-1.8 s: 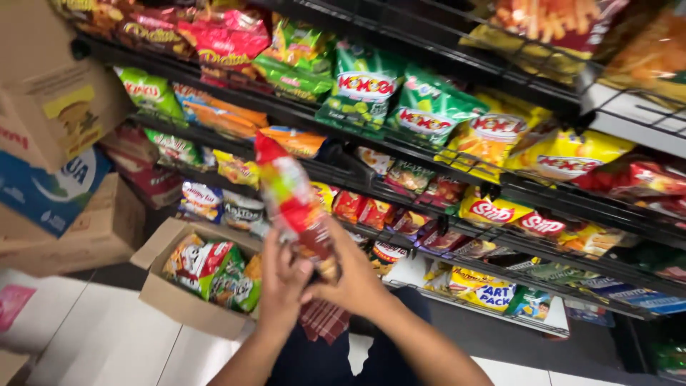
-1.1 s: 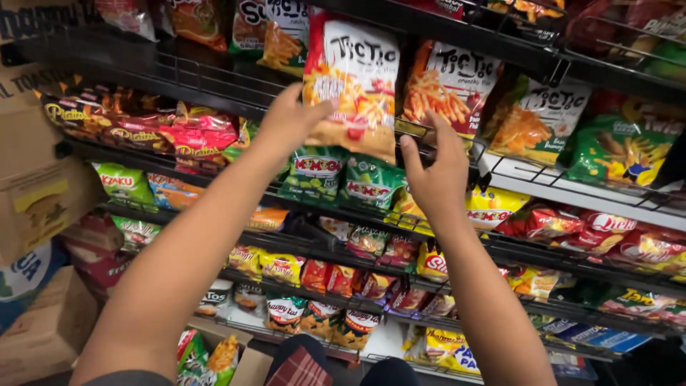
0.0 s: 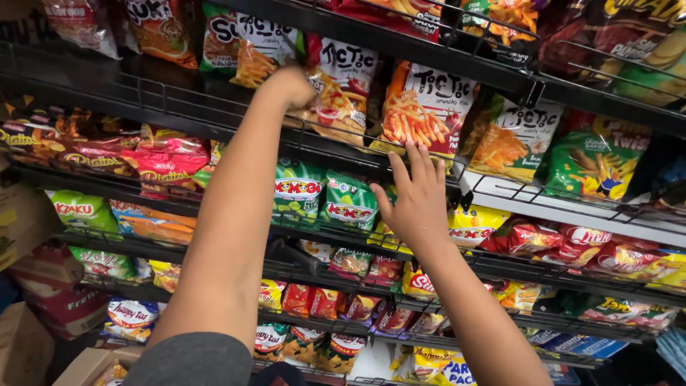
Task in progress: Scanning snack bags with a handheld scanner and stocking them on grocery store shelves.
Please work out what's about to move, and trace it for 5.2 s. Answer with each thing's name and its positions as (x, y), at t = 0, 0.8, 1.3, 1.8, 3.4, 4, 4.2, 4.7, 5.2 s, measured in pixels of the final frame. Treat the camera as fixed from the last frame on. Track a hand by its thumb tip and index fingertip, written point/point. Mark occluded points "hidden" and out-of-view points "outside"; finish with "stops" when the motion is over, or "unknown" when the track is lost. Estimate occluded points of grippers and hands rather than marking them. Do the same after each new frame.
red and white Tic Tic snack bag: (339, 88) (324, 87) (343, 87) (344, 80) (360, 107) hidden hidden hidden hidden
red and white Tic Tic snack bag: (146, 377) (146, 377) (146, 377) (146, 377) (146, 377) (146, 377) (146, 377) (141, 363) (189, 379)
left hand: (316, 106)/(300, 90) (304, 105)/(290, 69) (323, 107)/(307, 53) (342, 110)/(326, 30) unknown
right hand: (374, 186)/(394, 153) (374, 192)/(392, 154) (367, 183)/(389, 145) (357, 99)/(351, 54) (332, 296)/(324, 274) outside/(291, 365) outside/(282, 371) outside/(282, 368) outside/(283, 341)

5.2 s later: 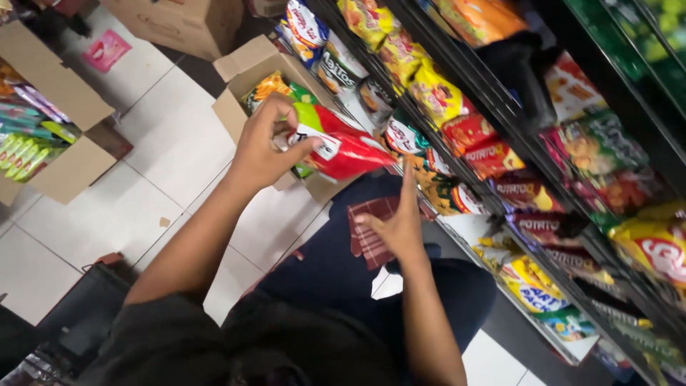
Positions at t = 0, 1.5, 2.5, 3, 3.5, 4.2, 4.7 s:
red and white Tic Tic snack bag: (334, 145) (319, 155) (424, 234) (399, 201) (414, 214) (407, 230) (400, 218)
maroon plaid cloth: (375, 229) (383, 222) (426, 211) (459, 257) (464, 269) (488, 254) (401, 240)
left hand: (319, 141)/(293, 123) (269, 140)/(320, 132) (422, 221)/(437, 194) (377, 168)/(411, 184) (405, 195)/(406, 170) (385, 208)/(416, 204) (409, 189)/(433, 198)
right hand: (356, 215)/(409, 163) (358, 229)/(393, 203) (393, 239)/(423, 194) (419, 274)/(445, 243) (437, 269)/(441, 251) (467, 272)/(488, 243) (363, 276)/(378, 233)

